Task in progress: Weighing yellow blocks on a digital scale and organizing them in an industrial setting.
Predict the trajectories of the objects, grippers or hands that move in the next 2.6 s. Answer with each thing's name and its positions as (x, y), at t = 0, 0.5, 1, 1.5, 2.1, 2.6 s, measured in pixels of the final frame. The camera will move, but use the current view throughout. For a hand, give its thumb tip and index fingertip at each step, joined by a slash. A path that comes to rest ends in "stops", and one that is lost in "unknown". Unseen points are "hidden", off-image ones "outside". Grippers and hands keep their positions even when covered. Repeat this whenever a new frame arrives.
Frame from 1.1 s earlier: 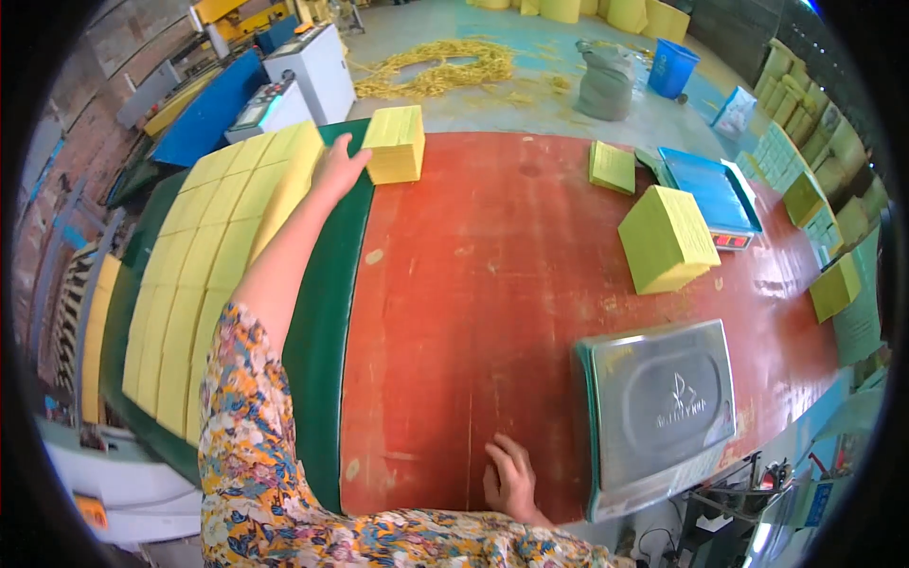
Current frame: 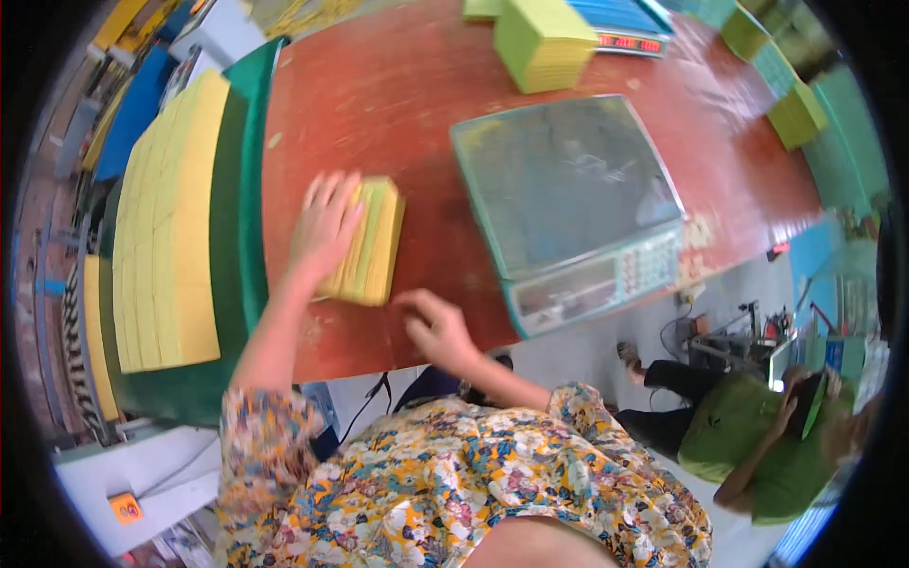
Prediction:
yellow block of stacked paper: (362, 241) (422, 342) (414, 333) (401, 319) (498, 261) (628, 150)
left hand: (355, 211)/(351, 180) (410, 327)/(404, 280) (392, 335)/(375, 293) (444, 298)/(412, 250) (419, 275)/(457, 230) (570, 146)/(578, 134)
right hand: (412, 330)/(402, 315) (438, 361)/(425, 360) (429, 360)/(406, 357) (410, 377)/(392, 348) (582, 320)/(577, 261) (683, 200)/(687, 154)

